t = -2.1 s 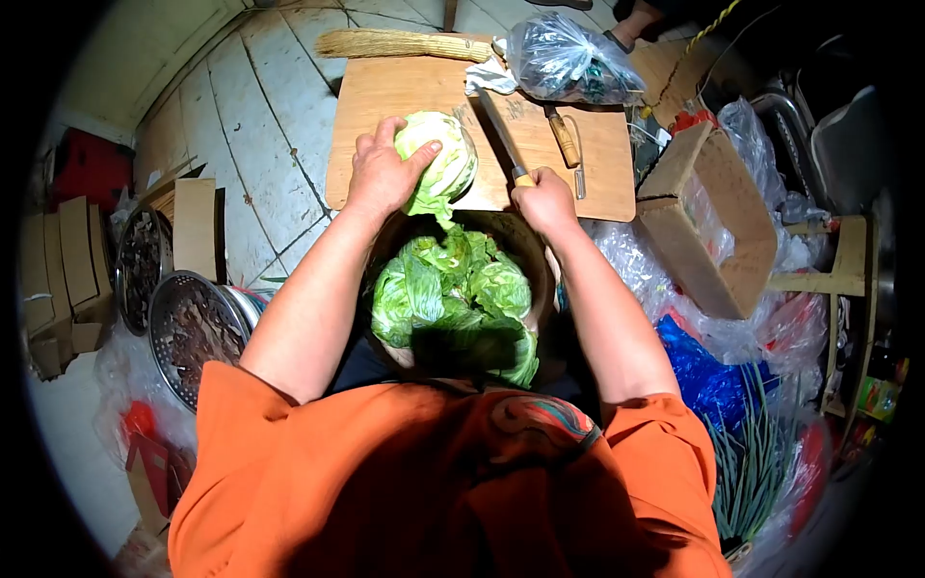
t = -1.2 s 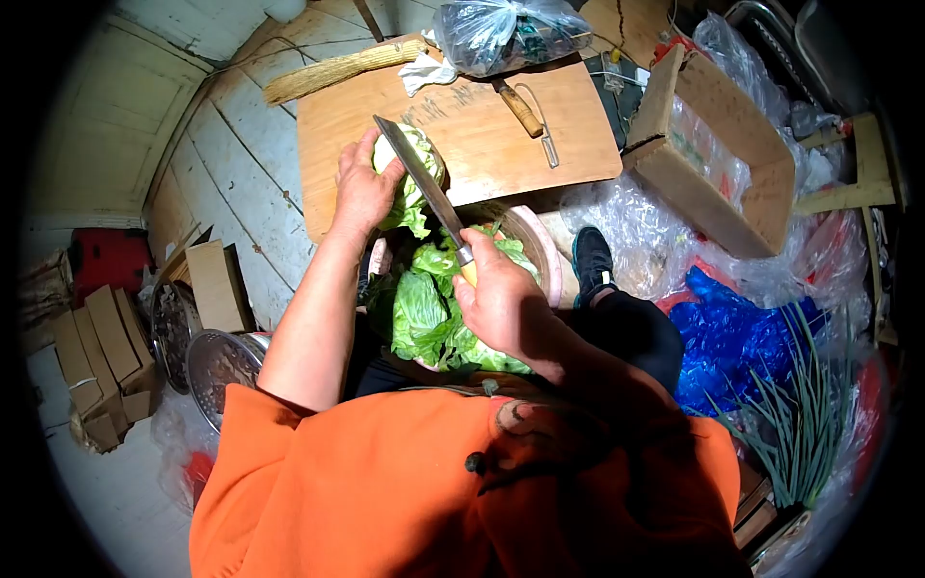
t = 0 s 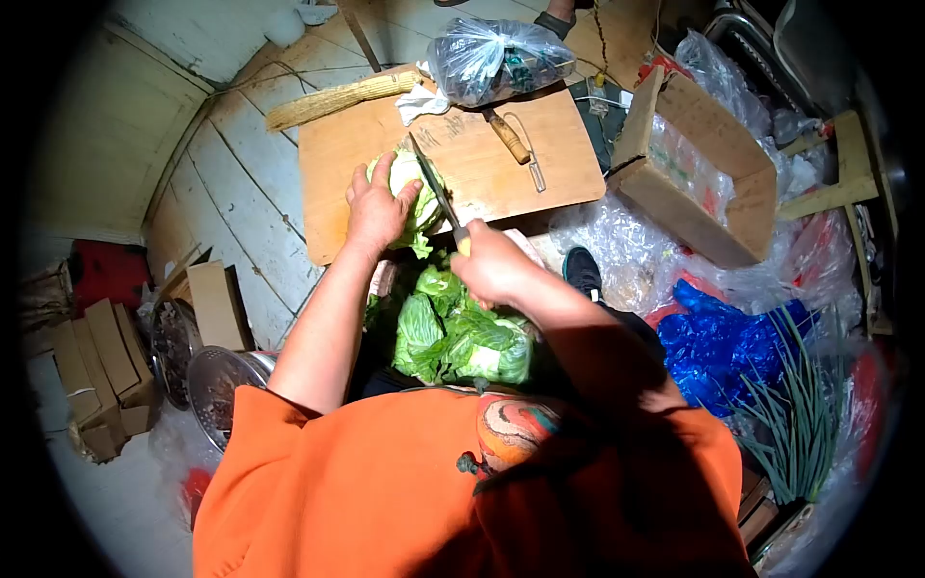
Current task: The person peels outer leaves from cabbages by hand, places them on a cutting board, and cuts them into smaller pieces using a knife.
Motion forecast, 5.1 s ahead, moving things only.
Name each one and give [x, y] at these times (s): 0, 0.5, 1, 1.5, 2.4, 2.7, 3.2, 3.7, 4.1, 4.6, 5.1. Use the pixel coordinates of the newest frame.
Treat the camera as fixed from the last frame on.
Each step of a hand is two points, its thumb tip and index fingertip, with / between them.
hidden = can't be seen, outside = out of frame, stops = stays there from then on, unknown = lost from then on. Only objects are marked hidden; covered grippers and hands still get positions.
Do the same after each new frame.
pale green cabbage: [410, 197] [403, 195] [370, 205] [366, 207] [347, 217] [340, 220] [354, 226] [446, 270] [461, 266] [501, 236] [471, 265]
cleaver with wooden handle: [437, 188] [425, 175] [447, 178] [467, 220] [471, 247] [464, 171] [452, 161] stops
cabbage stem slice: hidden [456, 182] [452, 190] [459, 250] hidden hidden hidden hidden hidden hidden hidden
outer cabbage leaf: hidden hidden hidden hidden hidden hidden hidden hidden hidden [409, 285] [453, 337]
left hand: [417, 186]/[388, 156] [413, 190]/[386, 156] [352, 198]/[345, 175] [335, 204]/[327, 185] [333, 206]/[322, 184] [329, 215]/[330, 211] [346, 230]/[338, 205] [420, 307]/[399, 231] [406, 300]/[424, 234] [388, 266]/[400, 213] [367, 267]/[370, 210]
right hand: [458, 263]/[469, 241] [438, 246]/[452, 226] [475, 240]/[480, 212] [512, 270]/[504, 242] [536, 279]/[519, 249] [507, 218]/[499, 185] [372, 233]/[389, 212] [469, 294]/[478, 222] [496, 290]/[495, 223] [560, 253]/[515, 210] [517, 270]/[489, 238]

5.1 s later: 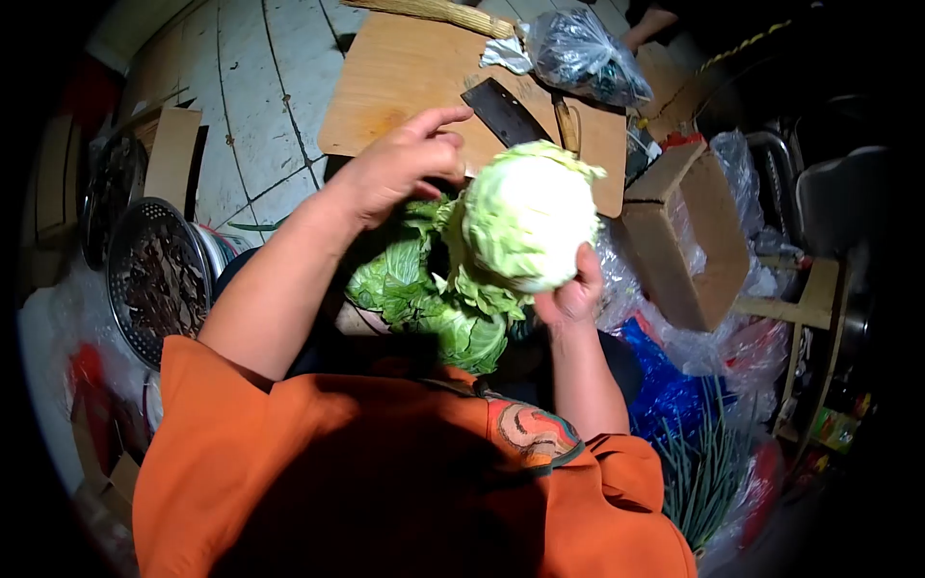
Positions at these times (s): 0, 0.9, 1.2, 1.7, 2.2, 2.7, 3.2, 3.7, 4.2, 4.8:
pale green cabbage: [529, 220] [487, 217] [482, 215] [440, 191] [391, 128] [386, 112] [391, 115] [480, 219] [508, 150] [503, 141]
large pale cabbage leaf: hidden hidden hidden [542, 247] [549, 236] [462, 237] [455, 227] hidden hidden hidden
left hand: [462, 168]/[463, 117] [507, 232]/[471, 160] [495, 228]/[468, 157] [407, 150]/[444, 151] [391, 87]/[449, 93] [360, 66]/[456, 62] [349, 72]/[419, 57] [423, 162]/[499, 79] [438, 121]/[489, 120] [488, 141]/[472, 102]
right hand: [583, 242]/[550, 203] [512, 258]/[532, 190] [502, 260]/[527, 194] [563, 281]/[542, 199] [585, 273]/[555, 200] [465, 279]/[469, 206] [449, 280]/[464, 207] [538, 294]/[549, 154] [551, 208]/[588, 118] [495, 210]/[572, 146]

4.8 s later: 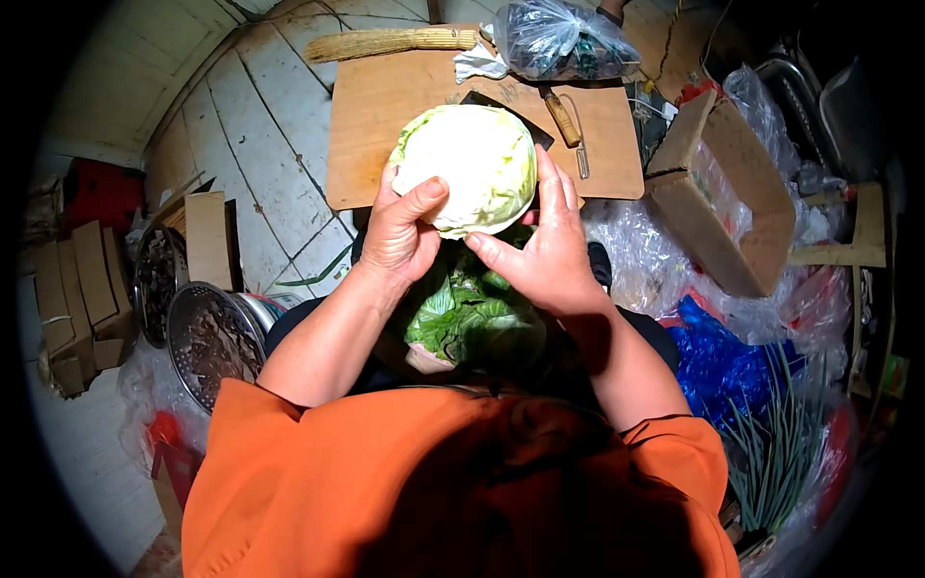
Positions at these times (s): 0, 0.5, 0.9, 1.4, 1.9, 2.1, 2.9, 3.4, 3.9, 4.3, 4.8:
pale green cabbage: [465, 171] [476, 177] [467, 176] [458, 175] [441, 161] [437, 166] [378, 181] [472, 193] [483, 163] [463, 148] [450, 139]
torn pale cabbage leaf: hidden hidden hidden [543, 201] [555, 202] [569, 203] [542, 198] hidden hidden hidden hidden
left hand: [441, 181]/[431, 138] [483, 211]/[429, 138] [461, 209]/[419, 124] [441, 202]/[418, 120] [382, 171]/[421, 130] [354, 169]/[413, 131] [360, 143]/[437, 140] [402, 147]/[476, 156] [422, 138]/[441, 152] [426, 126]/[439, 130] [433, 129]/[406, 106]
right hand: [476, 242]/[543, 150] [496, 229]/[535, 159] [515, 230]/[528, 155] [514, 229]/[527, 161] [529, 232]/[528, 167] [557, 242]/[537, 183] [538, 237]/[527, 191] [541, 263]/[510, 150] [508, 185]/[517, 151] [496, 195]/[508, 153] [493, 191]/[510, 160]

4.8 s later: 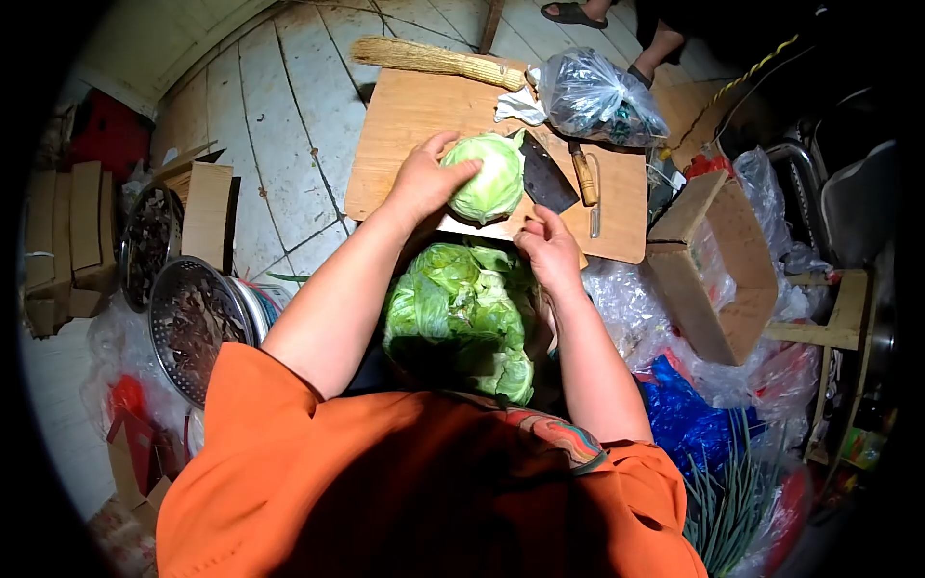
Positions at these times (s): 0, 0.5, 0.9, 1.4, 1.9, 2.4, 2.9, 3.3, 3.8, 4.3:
cleaver with wooden handle: [546, 176] [543, 193] [546, 232] [508, 205] [467, 197] [466, 182] [471, 172] [474, 165] [477, 144] [494, 186]
left hand: [473, 165]/[448, 134] [477, 193]/[465, 137] [478, 193]/[462, 138] [476, 209]/[451, 142] stops
right hand: [515, 238]/[534, 209] [555, 266]/[568, 245] [576, 288]/[579, 291] [536, 298]/[542, 287] [515, 284]/[528, 273] [523, 267]/[545, 258] [525, 256]/[543, 245] [523, 247]/[538, 240] [494, 213]/[504, 210] [526, 259]/[534, 261]

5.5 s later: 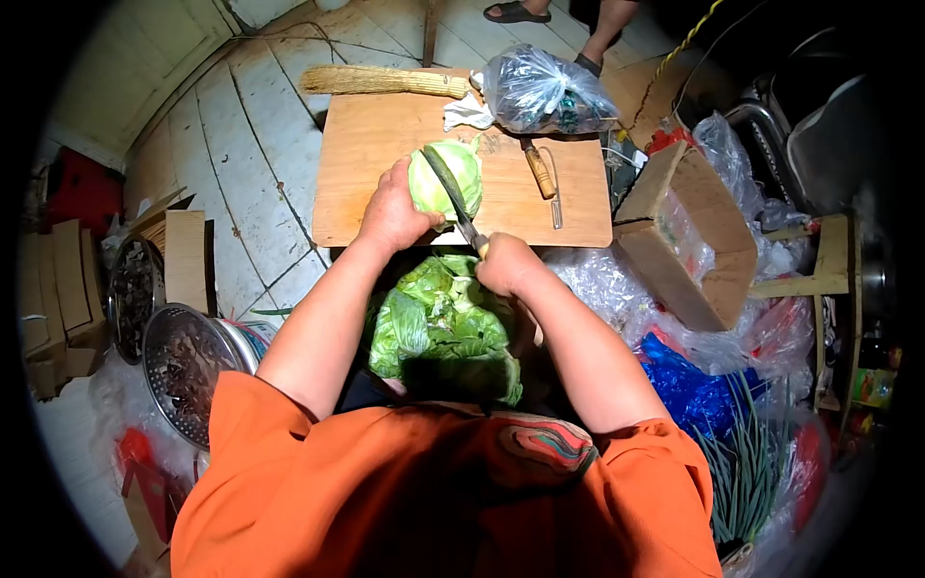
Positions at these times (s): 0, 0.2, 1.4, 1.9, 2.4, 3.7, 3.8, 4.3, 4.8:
pale green cabbage: [445, 179] [445, 181] [453, 175] [453, 175] [466, 190] [441, 194] [440, 195] [447, 195] [449, 195]
cleaver with wooden handle: [452, 194] [457, 207] [437, 225] [506, 174] [545, 168] [486, 211] [482, 212] [465, 216] [459, 214]
left hand: [436, 219]/[405, 157] [442, 221]/[406, 158] [361, 103]/[359, 103] [402, 163]/[419, 115] [451, 211]/[447, 172] [421, 181]/[406, 179] [424, 181]/[405, 178] [426, 182]/[409, 169] [425, 181]/[413, 169]
right hand: [484, 269]/[491, 260] [491, 298]/[502, 282] [466, 310]/[481, 288] [486, 286]/[498, 277] [515, 281]/[527, 272] [498, 299]/[510, 287] [495, 301]/[508, 289] [490, 301]/[500, 291] [484, 294]/[493, 284]

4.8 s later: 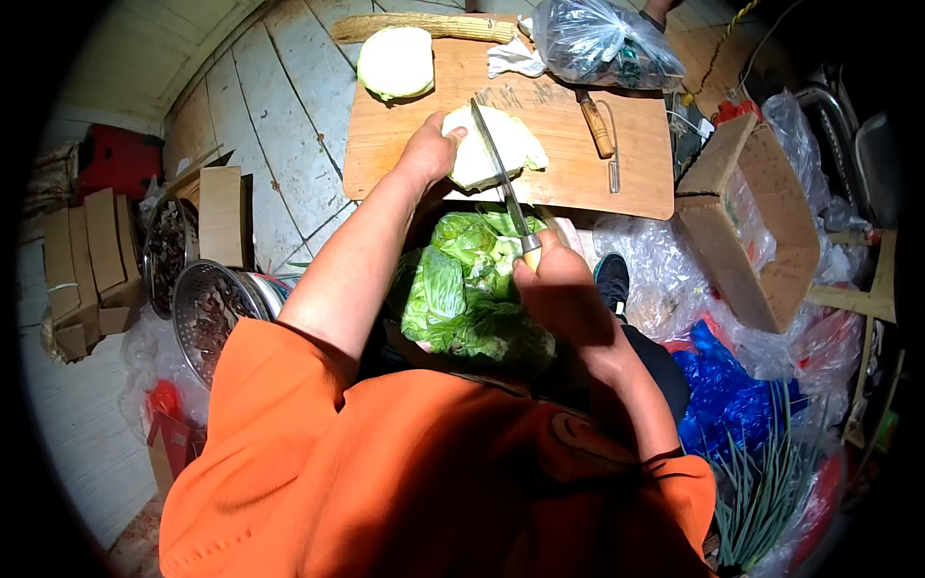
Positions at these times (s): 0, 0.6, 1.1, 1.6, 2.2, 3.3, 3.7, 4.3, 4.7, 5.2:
pale green cabbage: [488, 146] [487, 144] [495, 142] [515, 138] [510, 137] [494, 195] [497, 192] [490, 188] [469, 156] [467, 162]
cleaver with wooden handle: [499, 168] [484, 139] [479, 140] [498, 153] [578, 109] [494, 184] [492, 182] [488, 159] [514, 149] [544, 159]
cabbage wedge: hidden hidden [454, 153] [379, 144] stops
left hand: [464, 131]/[451, 118] [461, 127]/[448, 124] [452, 132]/[440, 121] [355, 135]/[343, 121] [495, 125]/[471, 105] [480, 189]/[438, 164] [477, 195]/[458, 167] [479, 197]/[457, 168] [463, 173]/[437, 138] [465, 175]/[427, 151]
right hand: [522, 261]/[534, 251] [516, 221]/[525, 215] [504, 217]/[515, 211] [519, 252]/[534, 242] [563, 232]/[578, 223] [526, 277]/[540, 254] [528, 278]/[540, 260] [514, 240]/[526, 223] [533, 235]/[547, 223] [580, 240]/[589, 225]

